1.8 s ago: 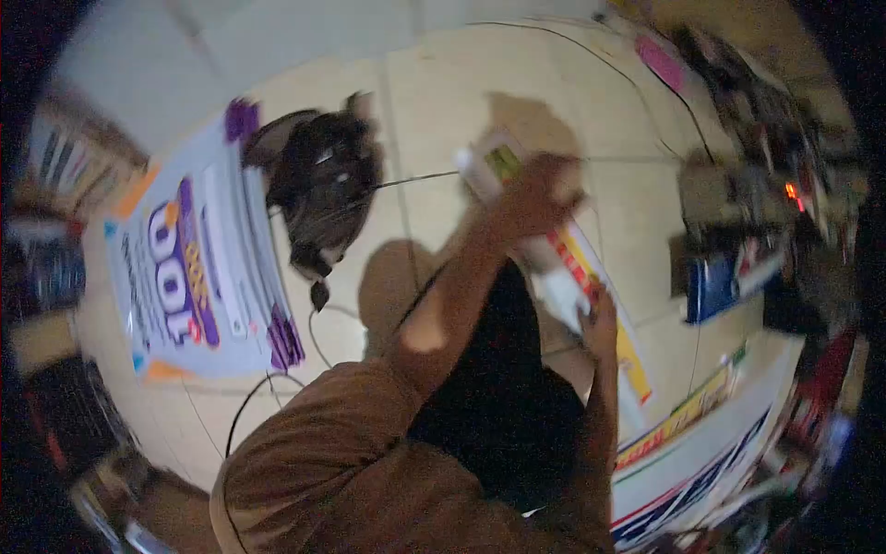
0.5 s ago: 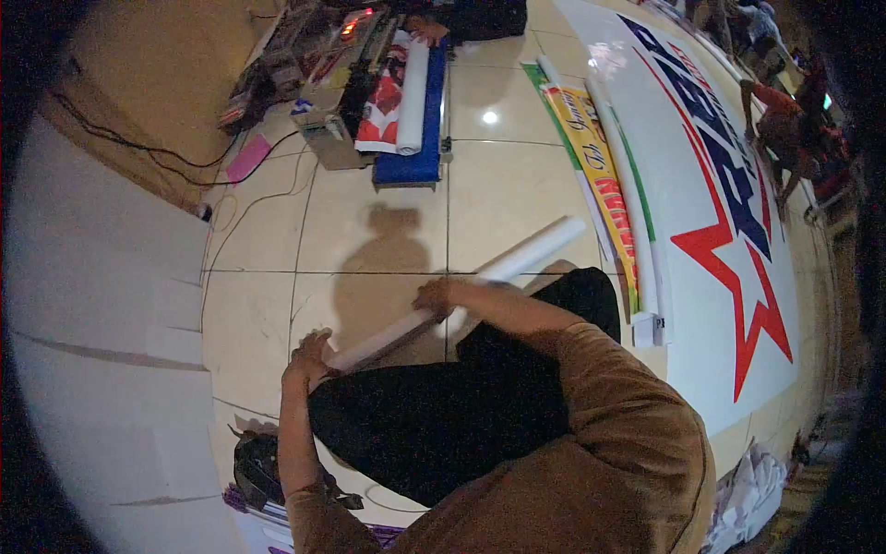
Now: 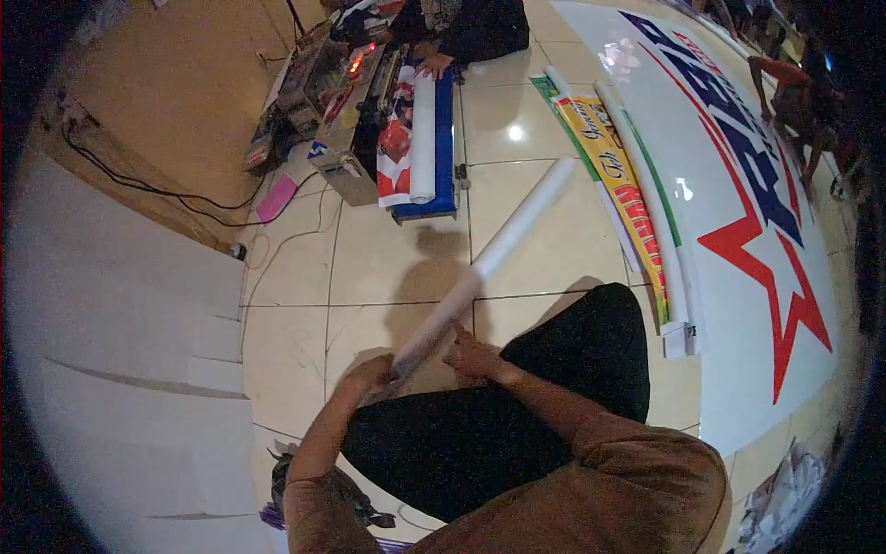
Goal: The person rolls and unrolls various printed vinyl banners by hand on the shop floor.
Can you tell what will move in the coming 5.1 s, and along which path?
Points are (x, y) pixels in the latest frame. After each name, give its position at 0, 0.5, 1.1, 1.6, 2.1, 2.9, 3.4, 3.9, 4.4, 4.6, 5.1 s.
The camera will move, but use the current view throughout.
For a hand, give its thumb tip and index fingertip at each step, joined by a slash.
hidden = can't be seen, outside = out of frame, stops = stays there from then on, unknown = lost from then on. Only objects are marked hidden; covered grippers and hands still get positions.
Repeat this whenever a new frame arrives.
yellow Jajanan menu banner: (478, 274) (534, 194) (496, 193) (472, 190) (478, 167) (520, 155) stops
red and white cartoon banner: (407, 136) (407, 136) (407, 136) (407, 136) (407, 136) (396, 210) (397, 241) (387, 293) (457, 333) (420, 351) (395, 333)
left hand: (396, 376)/(395, 363) (538, 344)/(531, 325) (448, 281)/(459, 286) (486, 307)/(489, 303) (408, 284)/(419, 273) (379, 295)/(376, 296) (379, 319)/(378, 323) (388, 382)/(384, 381) (565, 434)/(556, 426) (583, 436)/(579, 426) (434, 464)/(437, 457)
right hand: (448, 337)/(449, 307) (504, 290)/(535, 257) (506, 262)/(515, 227) (473, 299)/(483, 253) (490, 261)/(489, 225) (496, 345)/(489, 322) (479, 348)/(479, 333) (411, 343)/(414, 330) (468, 323)/(465, 303) (462, 346)/(445, 311) (430, 311)/(408, 294)

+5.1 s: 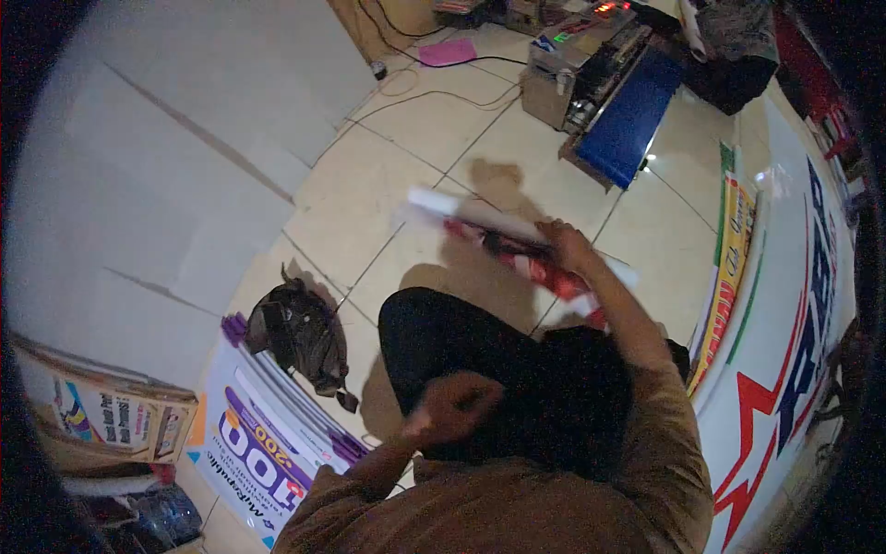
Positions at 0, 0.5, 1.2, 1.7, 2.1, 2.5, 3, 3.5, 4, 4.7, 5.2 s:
red and white cartoon banner: (515, 249) (511, 254) (535, 231) (530, 232) (522, 231) (516, 224) (523, 211) (523, 231) (521, 252) stops
left hand: (489, 395)/(492, 390) (407, 255)/(402, 245) (429, 293)/(437, 276) (428, 283)/(435, 272) (476, 224)/(480, 214) (390, 242)/(379, 231) (375, 256)/(360, 242) (371, 260)/(358, 249) (373, 266)/(361, 255) (386, 273)/(375, 261) (374, 332)/(366, 318)
right hand: (549, 253)/(541, 224) (535, 254)/(533, 224) (503, 294)/(494, 274) (521, 298)/(510, 280) (617, 310)/(618, 303) (567, 286)/(570, 258) (530, 269)/(524, 242) (540, 287)/(533, 273) (532, 317)/(532, 297) (658, 339)/(666, 324) (699, 387)/(717, 385)

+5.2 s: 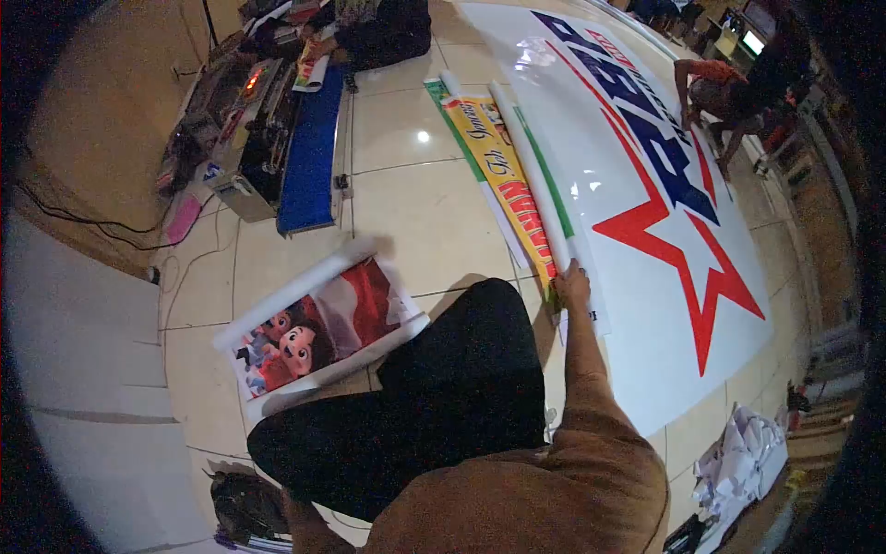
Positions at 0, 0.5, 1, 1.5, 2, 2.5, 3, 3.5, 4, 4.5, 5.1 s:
red and white cartoon banner: (321, 330) (321, 330) (321, 330) (321, 330) (316, 328) (320, 333) (310, 357) (349, 340) (391, 311) (416, 281) (433, 241)
left hand: (284, 468)/(272, 463) (288, 450)/(277, 444) (297, 450)/(287, 442) (261, 414)/(255, 404) (246, 420)/(239, 414) (236, 409)/(225, 404) (246, 413)/(238, 405) (254, 413)/(261, 408) (231, 406)/(225, 398) (283, 387)/(280, 377) (285, 376)/(282, 369)
right hand: (559, 279)/(575, 260) (564, 291)/(561, 275) (548, 294)/(560, 271) (507, 255)/(526, 224) (347, 367)/(341, 357) (352, 369)/(337, 355) (314, 339)/(298, 310) (368, 322)/(348, 295) (408, 308)/(391, 283) (433, 265)/(425, 250) (459, 235)/(463, 229)

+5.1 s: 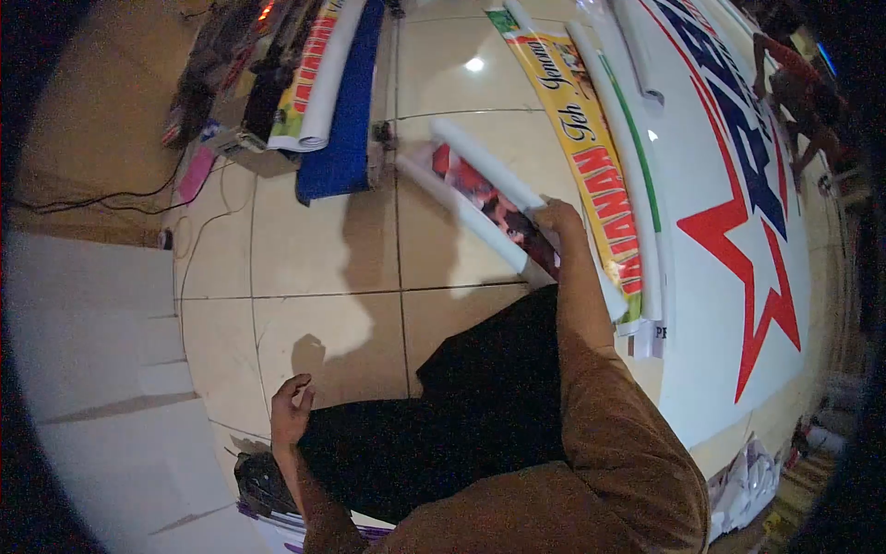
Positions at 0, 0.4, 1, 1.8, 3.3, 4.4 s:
red and white cartoon banner: (496, 211) (504, 144) (483, 98) (500, 79) stops
yellow Jajanan menu banner: (595, 163) (595, 163) (595, 163) (604, 177) (572, 279) (513, 280)
green and white rolled banner: (641, 173) (641, 173) (641, 173) (641, 173) (652, 209) (579, 146)
left hand: (311, 389)/(308, 378) (310, 383)/(306, 374) (311, 380)/(307, 370) (513, 423)/(511, 401) (565, 358)/(556, 329) (592, 273)/(592, 237)
right hand: (532, 213)/(535, 204) (495, 183)/(512, 153) (485, 182)/(483, 161) (645, 301)/(666, 296) (655, 352)/(649, 336) (567, 239)/(580, 206)

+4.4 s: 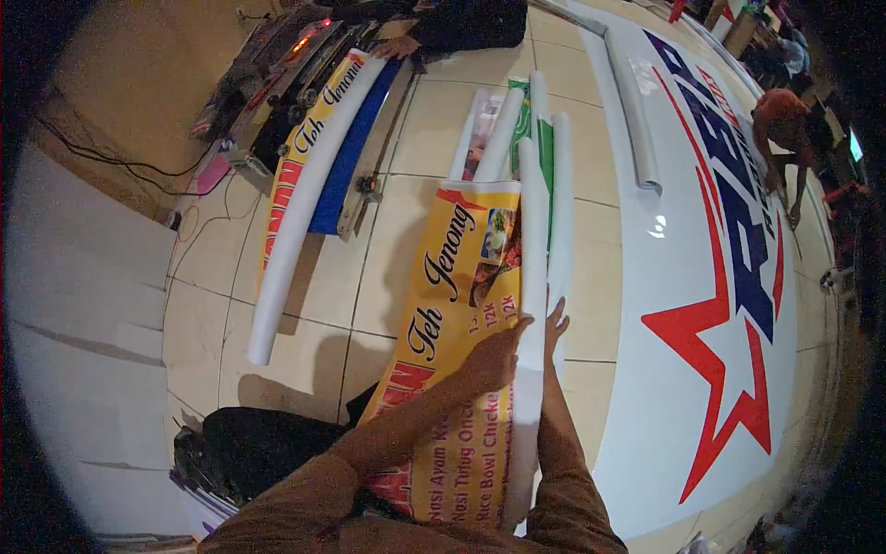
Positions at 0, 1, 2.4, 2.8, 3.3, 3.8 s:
yellow Jajanan menu banner: (305, 187) (305, 187) (297, 212) (300, 207) (286, 219) (238, 217)
yellow Jajanan menu banner: (457, 346) (425, 364) (420, 344) stops
green and white rolled banner: (512, 138) (515, 191) (541, 174) (531, 154) (539, 170) (553, 172)
green and white rolled banner: (556, 229) (560, 223) (582, 187) (558, 179) (570, 203) (581, 188)
left hand: (520, 357)/(527, 322) (441, 383)/(445, 351) (293, 339)/(273, 314) (301, 338)/(282, 318) (287, 344)/(272, 330) (149, 367)/(133, 339)
right hand: (516, 318)/(535, 289) (494, 280)/(515, 243) (573, 242)/(588, 223) (481, 172)/(522, 153) (515, 200)/(543, 184) (537, 173)/(563, 165)

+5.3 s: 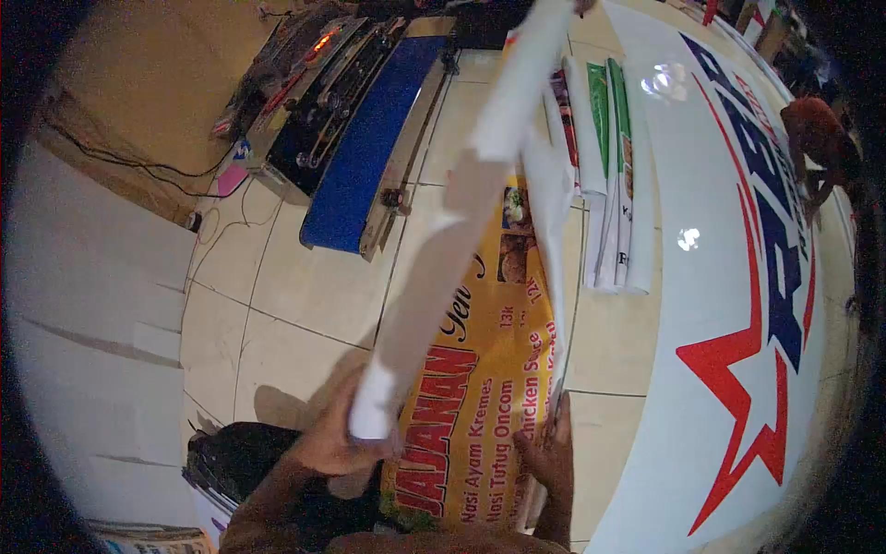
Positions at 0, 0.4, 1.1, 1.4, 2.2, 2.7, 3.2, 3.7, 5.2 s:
yellow Jajanan menu banner: (464, 222) (490, 347) (489, 369) (479, 380) (489, 428) (543, 460) (562, 409) (582, 425) (614, 329)
yellow Jajanan menu banner: (478, 367) (431, 350) (453, 384) (467, 379) (417, 388) (425, 387) (457, 401) (457, 379) (494, 386)
left hand: (392, 452)/(372, 371) (510, 509)/(503, 450) (446, 381)/(447, 365) (478, 366)/(497, 363) (391, 409)/(394, 392) (392, 438)/(393, 405) (414, 447)/(422, 433) (451, 362)/(458, 354) (414, 334)/(413, 331)
right hand: (521, 431)/(560, 396) (562, 414)/(565, 388) (553, 335)/(544, 332) (478, 355)/(472, 358) (546, 418)/(577, 382) (613, 430)/(619, 392) (582, 435)/(617, 397) (606, 451)/(635, 400) (610, 347)/(610, 355)

